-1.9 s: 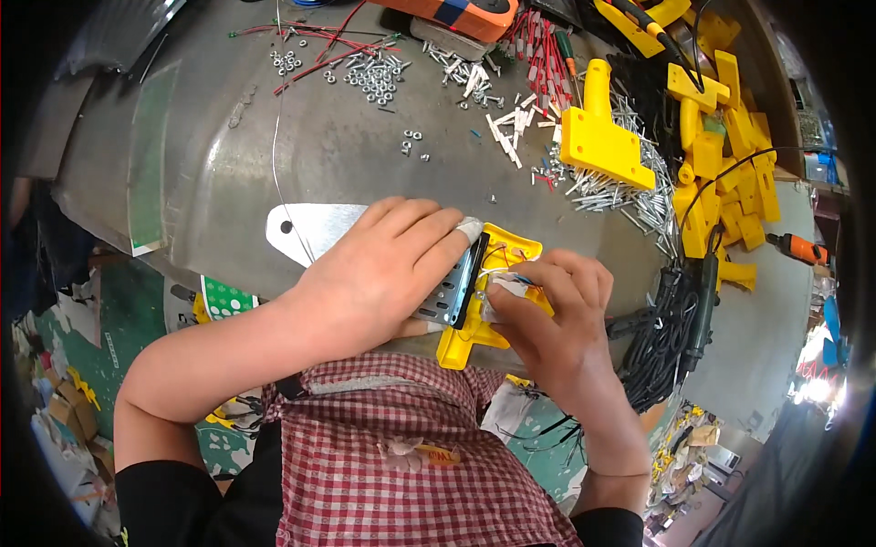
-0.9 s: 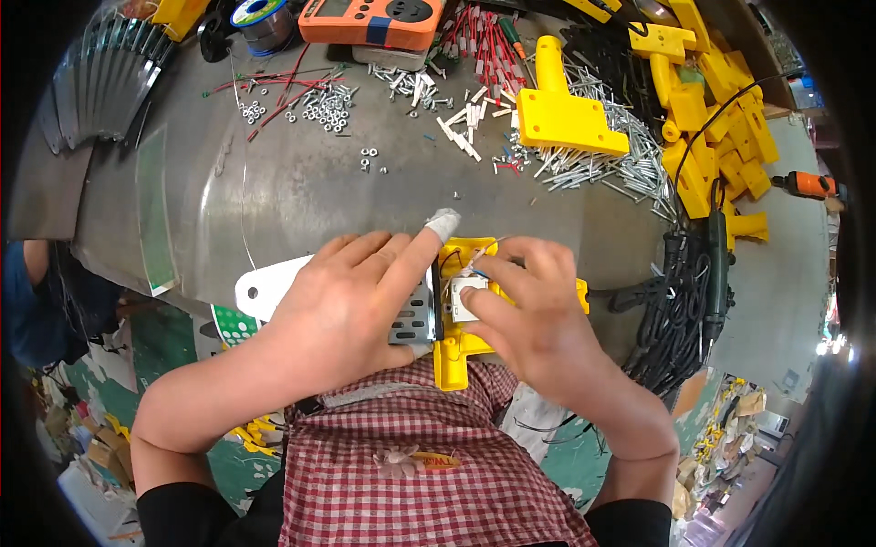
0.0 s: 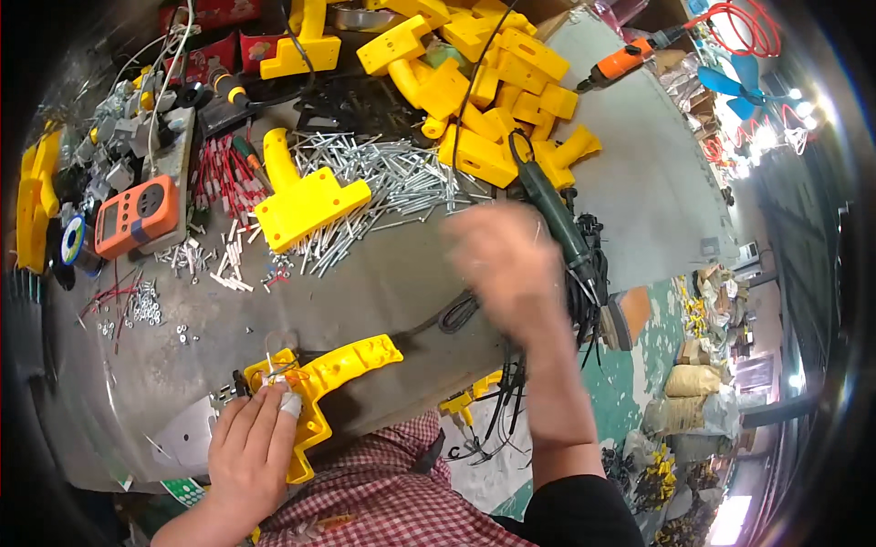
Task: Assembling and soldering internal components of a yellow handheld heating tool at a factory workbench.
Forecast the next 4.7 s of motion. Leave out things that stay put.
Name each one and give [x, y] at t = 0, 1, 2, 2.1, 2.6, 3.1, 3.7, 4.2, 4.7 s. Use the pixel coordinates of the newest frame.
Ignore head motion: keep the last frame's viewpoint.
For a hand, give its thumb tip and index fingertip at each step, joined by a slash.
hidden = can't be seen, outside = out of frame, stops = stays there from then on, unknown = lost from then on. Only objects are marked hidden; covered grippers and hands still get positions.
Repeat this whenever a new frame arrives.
yellow heating tool body with metal plate: [281, 399] [287, 409] [292, 411] [288, 412] [290, 408] [295, 410] [301, 406] [296, 401] [309, 402]
dark green electric screwdriver: [554, 216] [324, 273] [295, 368] [305, 359] [303, 431] [336, 420] [357, 182] [378, 208] [416, 206]
left hand: [283, 439]/[282, 402] [281, 400]/[282, 379] [278, 400]/[277, 377] [275, 397]/[277, 382] [280, 398]/[279, 377] [288, 402]/[284, 384] [290, 400]/[288, 381] [278, 377]/[287, 368] [291, 380]/[299, 366]
right hand: [454, 269]/[456, 236] [287, 277]/[351, 157] [347, 377]/[346, 174] [338, 359]/[346, 173] [322, 492]/[385, 231] [357, 485]/[377, 254] [308, 178]/[361, 104] [365, 185]/[403, 94] [404, 179]/[428, 113]

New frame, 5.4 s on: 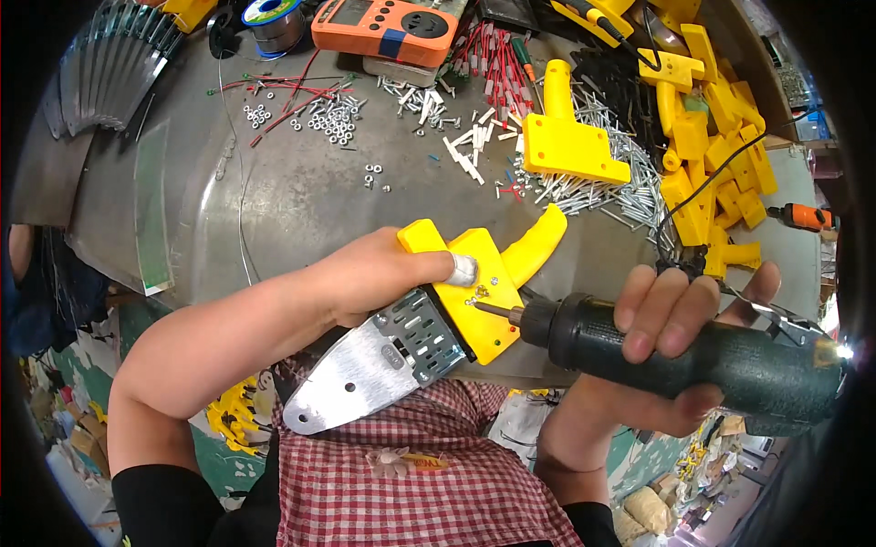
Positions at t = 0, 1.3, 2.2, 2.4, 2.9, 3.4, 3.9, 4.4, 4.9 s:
yellow heating tool body with metal plate: [458, 304] [463, 311] [439, 289] [446, 299] [437, 300] [431, 297] [442, 305] [433, 313] [429, 317]
dark green electric screwdriver: [680, 358] [674, 320] [715, 333] stops
black power cord: hidden hidden [579, 288] [599, 342] [587, 324] [588, 319] [616, 318] [602, 319] [600, 315]
left hand: [462, 274]/[454, 270] [479, 279]/[460, 279] [451, 356]/[501, 307] [462, 314]/[513, 285] [457, 322]/[497, 307] [466, 352]/[514, 319] [405, 270]/[441, 239] [436, 284]/[469, 283] [439, 279]/[456, 279]
right hand: [718, 425]/[764, 248] [709, 357]/[723, 229] [561, 306]/[570, 281] [560, 350]/[574, 329] [553, 327]/[565, 320] [546, 330]/[559, 314] [487, 323]/[494, 311] [475, 314]/[488, 304] [481, 333]/[485, 311]

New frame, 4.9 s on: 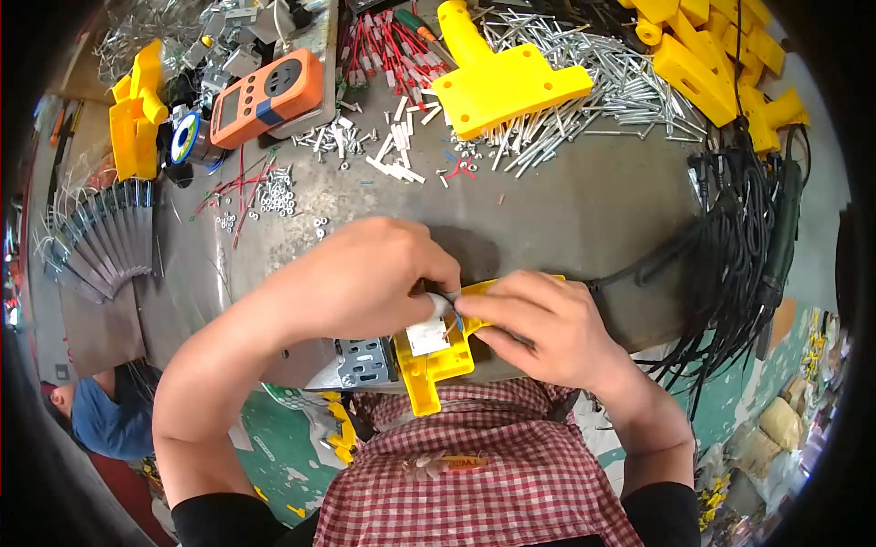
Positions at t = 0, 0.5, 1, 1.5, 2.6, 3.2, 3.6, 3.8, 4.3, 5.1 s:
yellow heating tool body with metal plate: [418, 339] [418, 327] [418, 327] [421, 318] [426, 322] [427, 319] [422, 321] [414, 320] stops
yellow plastic housing cover: [501, 85] [501, 85] [501, 85] [501, 85] [501, 85] [509, 89] [600, 177] [597, 176] [598, 177] [590, 176]
black power cord: [602, 282] [596, 285] [608, 286] [638, 280] [650, 272] [589, 306] [584, 304] [588, 303] [579, 304] [591, 300]
left hand: [417, 298]/[437, 290] [424, 354]/[450, 316] [433, 371]/[464, 318] [493, 382]/[498, 325] [488, 379]/[496, 340] [489, 382]/[495, 339] [488, 378]/[494, 339] [481, 379]/[487, 340] [496, 384]/[506, 325] [504, 360]/[530, 309]
right hand: [483, 336]/[474, 314] [499, 347]/[481, 328] [509, 335]/[497, 322] [522, 293]/[508, 275] [447, 318]/[429, 307] [544, 118]/[500, 55] [626, 182]/[623, 125] [641, 170]/[610, 121] [587, 314]/[586, 298] [627, 165]/[606, 134]

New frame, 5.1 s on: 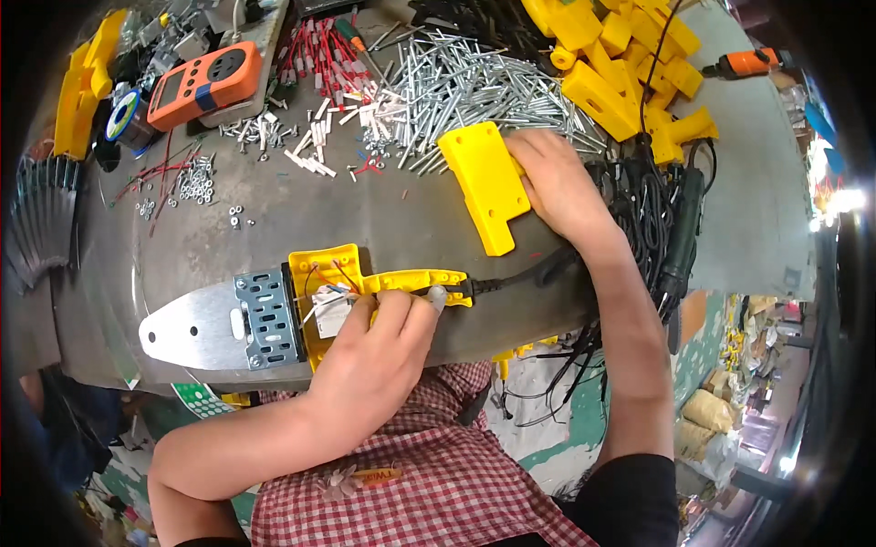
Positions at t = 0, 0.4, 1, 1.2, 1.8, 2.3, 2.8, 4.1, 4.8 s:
yellow heating tool body with metal plate: [315, 308] [323, 310] [318, 311] [312, 335] [298, 331] [317, 314] [317, 321] [322, 321] [326, 316]
yellow plastic housing cover: [489, 181] [581, 239] [383, 303] [356, 324] [337, 326] [361, 305] [358, 316] [363, 308] [364, 308]
black power cord: [490, 284] [464, 289] [511, 275] stops
left hand: [409, 350]/[431, 299] [406, 353]/[420, 299] [280, 188]/[285, 229] [331, 322]/[318, 260] [317, 331]/[304, 253] [341, 303]/[329, 249] [340, 318]/[325, 264] [328, 284]/[320, 240] [284, 168]/[285, 143]
right hand: [524, 170]/[506, 142] [502, 277]/[498, 212] [434, 326]/[414, 268] [413, 329]/[391, 280] [412, 308]/[403, 287] [425, 287]/[417, 262] [406, 115]/[401, 105] [335, 154]/[325, 148] [337, 119]/[334, 109]

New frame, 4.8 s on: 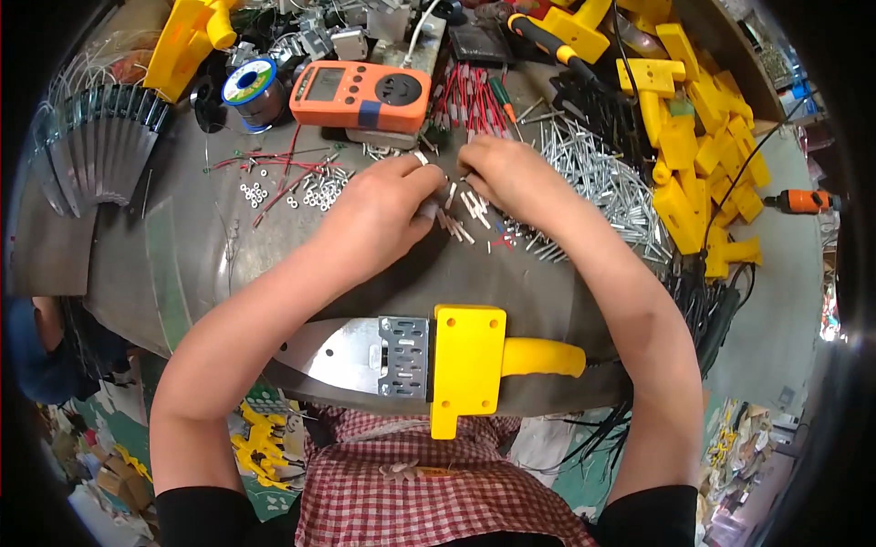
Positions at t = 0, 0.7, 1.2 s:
left hand: [421, 212]/[432, 191] [422, 336]/[447, 308] [410, 349]/[440, 309]
right hand: [471, 177]/[471, 166] [502, 349]/[496, 332] [447, 413]/[451, 400]

